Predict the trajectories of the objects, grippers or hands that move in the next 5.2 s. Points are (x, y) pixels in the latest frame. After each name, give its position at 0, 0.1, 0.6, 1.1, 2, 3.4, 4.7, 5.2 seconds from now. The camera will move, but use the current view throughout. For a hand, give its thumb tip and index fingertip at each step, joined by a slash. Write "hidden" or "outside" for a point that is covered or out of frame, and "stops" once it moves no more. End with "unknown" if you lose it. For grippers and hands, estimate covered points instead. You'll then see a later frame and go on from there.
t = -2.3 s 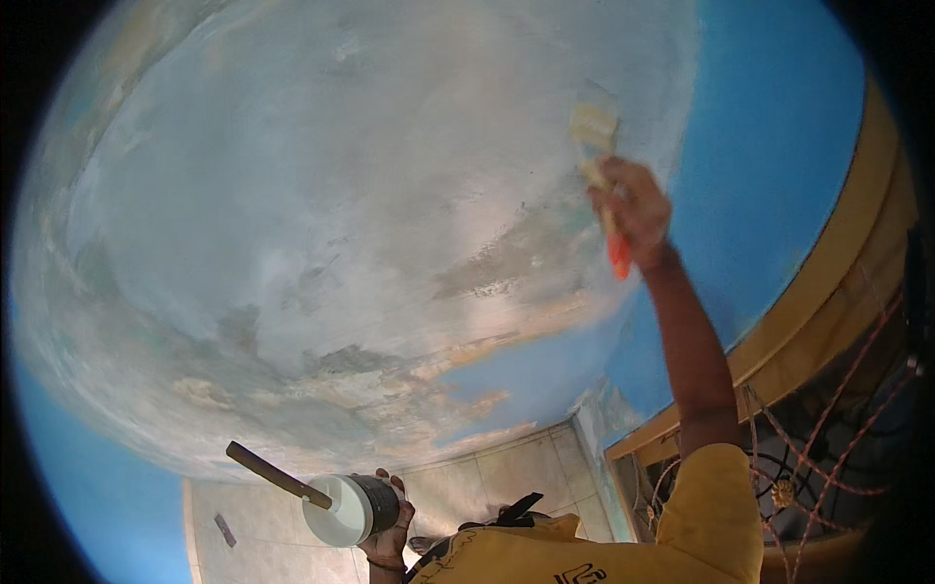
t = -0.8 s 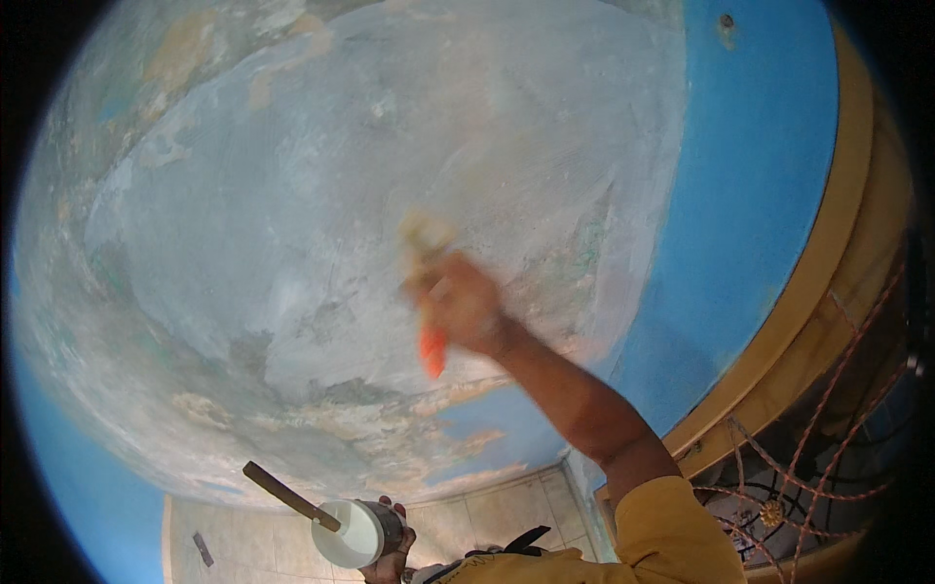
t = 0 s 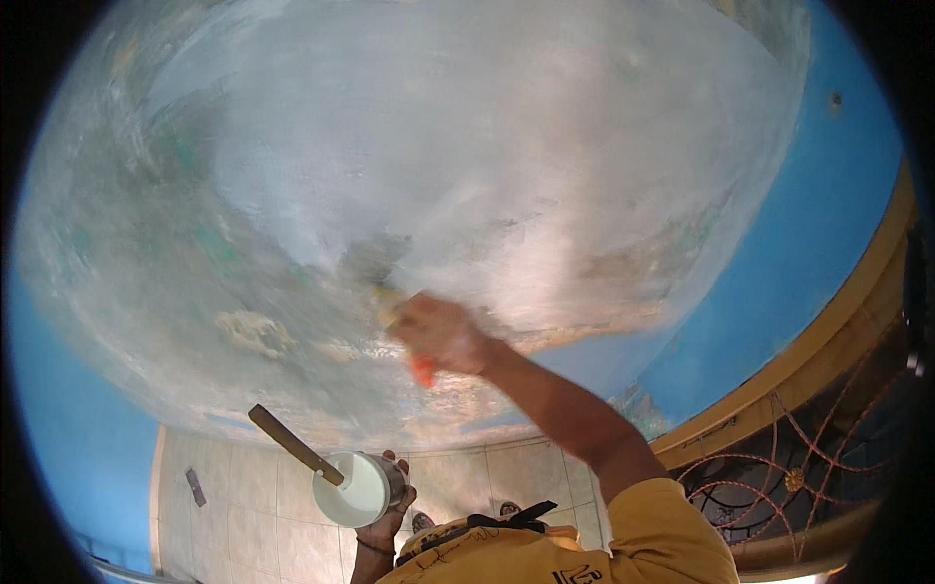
paintbrush with orange-tipped handle: (403, 330) (518, 254) (412, 369) (540, 266) (442, 314) (395, 328) (434, 317) (599, 356)
white paint tub with wooden stirrer: (358, 489) (361, 495) (360, 499) (370, 502) (375, 496) (367, 489) (331, 473) (442, 534)
left hand: (340, 476)/(361, 452) (342, 484)/(361, 461) (345, 487)/(362, 466) (353, 487)/(369, 465) (359, 482)/(377, 459) (356, 475)/(375, 457) (316, 461)/(338, 437) (392, 540)/(412, 513)
right hand: (413, 338)/(406, 322) (498, 266)/(495, 253) (417, 389)/(406, 363) (522, 274)/(526, 270) (433, 334)/(430, 315) (395, 309)/(401, 285) (439, 336)/(436, 307) (588, 341)/(585, 336)

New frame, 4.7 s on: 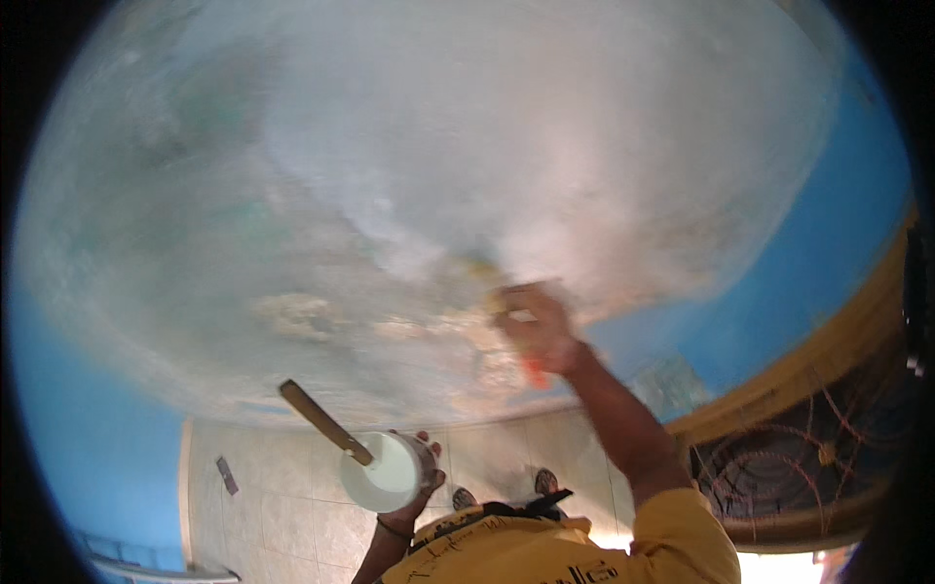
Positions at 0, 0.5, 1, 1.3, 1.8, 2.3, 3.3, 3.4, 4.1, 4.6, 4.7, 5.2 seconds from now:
paintbrush with orange-tipped handle: (508, 318) (661, 363) (652, 381) (647, 389) outside hidden (815, 406) (832, 364) (838, 304) (798, 338) (843, 271) (829, 290)
white paint tub with wooden stirrer: (387, 470) (495, 535) (514, 581) outside outside outside outside outside outside outside outside outside
left hand: (372, 458)/(398, 435) (443, 539)/(467, 513) outside/(503, 575) outside outside outside outside outside outside/(518, 561) outside/(579, 569) outside/(593, 566) outside/(596, 569)
right hand: (512, 337)/(510, 308) (651, 348)/(649, 342) unknown

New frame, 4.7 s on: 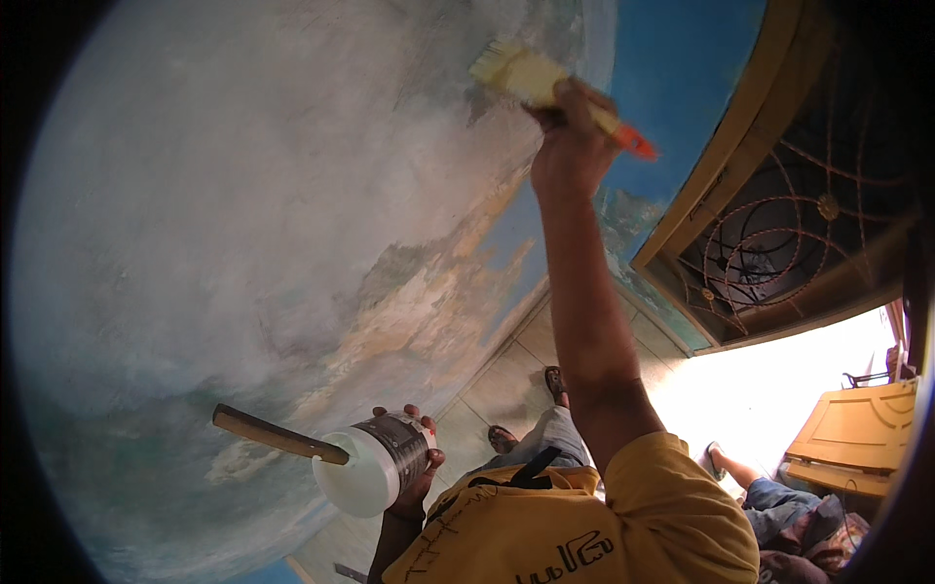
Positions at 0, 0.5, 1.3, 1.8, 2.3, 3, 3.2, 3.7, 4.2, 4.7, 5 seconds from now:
paintbrush with orange-tipped handle: (560, 98) (542, 126) (559, 115) (530, 98) (409, 172) outside (395, 4) outside (541, 72) (474, 161) (527, 41)
left hand: (372, 442)/(378, 412) (362, 445)/(375, 414) (361, 448)/(370, 418) (366, 439)/(373, 413) (366, 444)/(373, 421) (402, 454)/(385, 414) (377, 449)/(382, 417) (380, 444)/(385, 416) (375, 454)/(384, 424) (368, 443)/(376, 420) (427, 450)/(401, 406)
right hand: (560, 104)/(568, 103) (534, 121)/(539, 116) (530, 126)/(532, 113) (511, 109)/(508, 97) (409, 171)/(397, 165) outside (354, 32)/(336, 15) outside (519, 87)/(512, 78) (474, 160)/(470, 153) (505, 58)/(503, 42)

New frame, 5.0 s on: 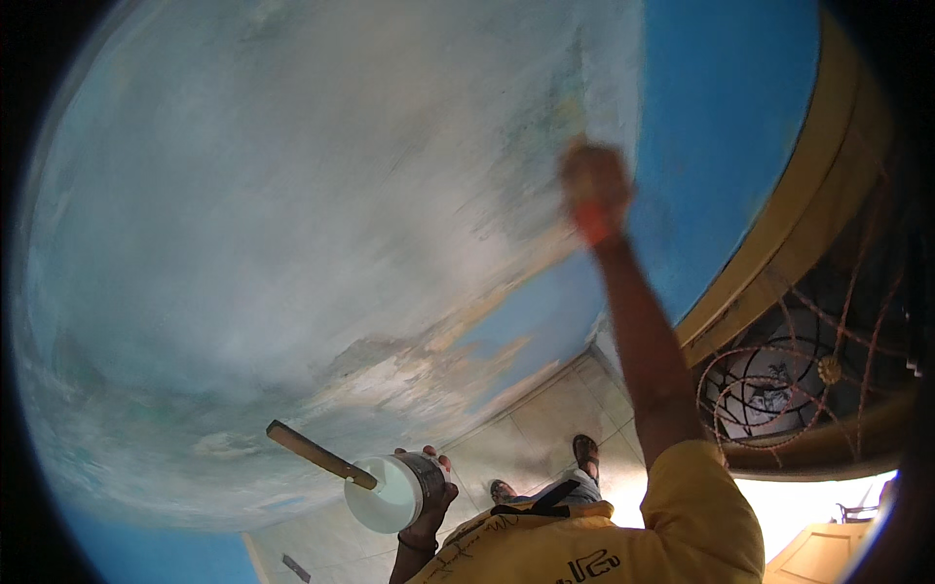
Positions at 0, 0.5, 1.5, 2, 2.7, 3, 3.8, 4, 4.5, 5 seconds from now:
paintbrush with orange-tipped handle: (581, 168) (564, 168) (500, 149) (494, 291) (425, 334) (546, 112) (401, 340) (475, 331) (395, 493) (380, 473)
white paint tub with wooden stirrer: (393, 491) (399, 490) (392, 492) (392, 488) (395, 485) (400, 487) (397, 483) (404, 477) (424, 453) (425, 453)
left hand: (438, 485)/(424, 448) (385, 476)/(399, 449) (376, 479)/(389, 453) (376, 478)/(390, 452) (375, 475)/(391, 452) (377, 475)/(393, 454) (373, 476)/(396, 453) (373, 473)/(399, 450) (383, 458)/(401, 431) (383, 458)/(402, 431)
right hand: (561, 181)/(562, 167) (553, 175)/(556, 168) (484, 157)/(484, 153) (480, 297)/(482, 293) (431, 331)/(420, 315) (501, 138)/(496, 129) (397, 331)/(387, 327) (471, 328)/(479, 313) (398, 496)/(386, 489) (382, 483)/(369, 473)

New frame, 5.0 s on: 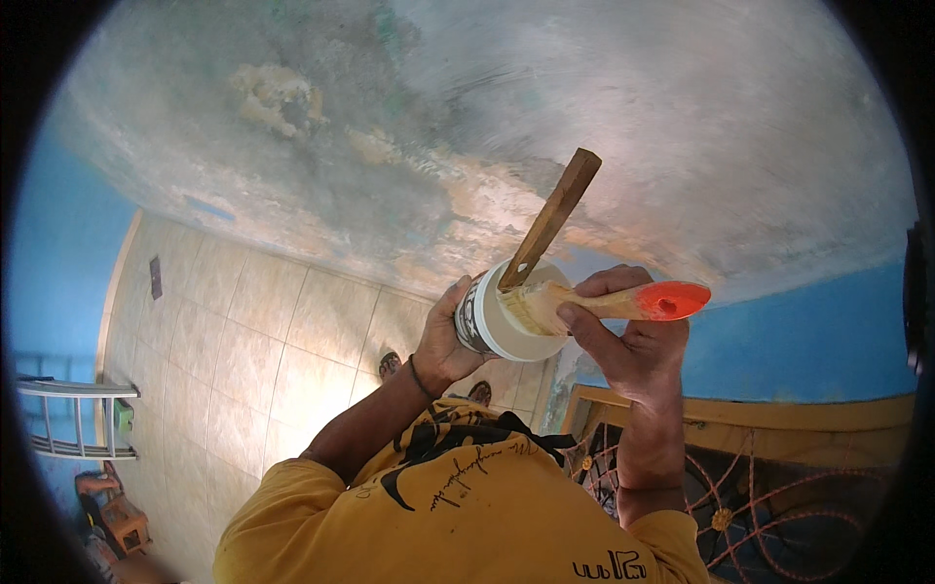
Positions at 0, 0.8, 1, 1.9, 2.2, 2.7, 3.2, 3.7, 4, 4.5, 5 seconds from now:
paintbrush with orange-tipped handle: (599, 307) (586, 312) (615, 301) (638, 320) (625, 326) (614, 328) (740, 321) (671, 317) (653, 300) (589, 284) (664, 316)
white paint tub with wooden stirrer: (511, 311) (515, 314) (518, 313) (532, 311) (533, 311) (523, 316) (583, 318) (519, 310) (498, 313) (509, 315) (493, 310)
left hand: (464, 274)/(506, 271) (467, 280)/(509, 278) (469, 279)/(508, 277) (487, 273)/(530, 278) (490, 270)/(534, 275) (504, 272)/(535, 280) (590, 300)/(610, 297) (535, 291)/(555, 283) (512, 290)/(534, 284) (518, 291)/(538, 284) (506, 290)/(526, 285)
right hand: (570, 316)/(585, 296) (560, 319)/(571, 300) (598, 305)/(615, 286) (637, 320)/(660, 307) (666, 321)/(651, 324) (654, 346)/(633, 327) (741, 340)/(741, 329) (669, 317)/(671, 320) (646, 289)/(660, 293) (578, 280)/(599, 276) (665, 305)/(674, 304)

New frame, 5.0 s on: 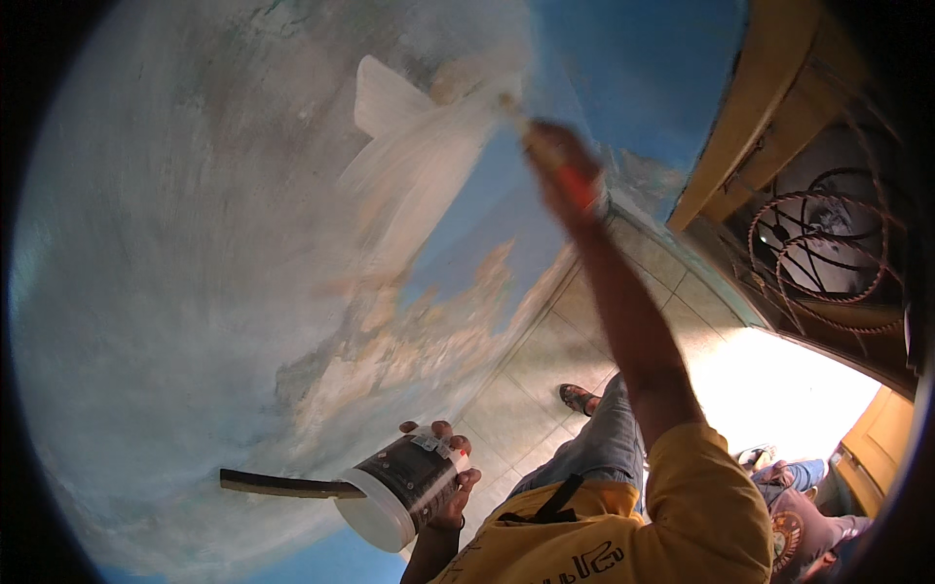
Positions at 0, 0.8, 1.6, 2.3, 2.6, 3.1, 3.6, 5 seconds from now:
paintbrush with orange-tipped handle: (548, 152) (530, 41) (581, 106) outside (591, 97) (357, 139) (359, 285) outside
white paint tub with wooden stirrer: (396, 489) (397, 496) (394, 496) (392, 496) (395, 493) (398, 493) (404, 485) (422, 480)
right hand: (530, 146)/(530, 132) (522, 39)/(536, 35) (578, 97)/(590, 96) outside (583, 87)/(591, 87) (346, 154)/(345, 130) (345, 295)/(329, 286) outside

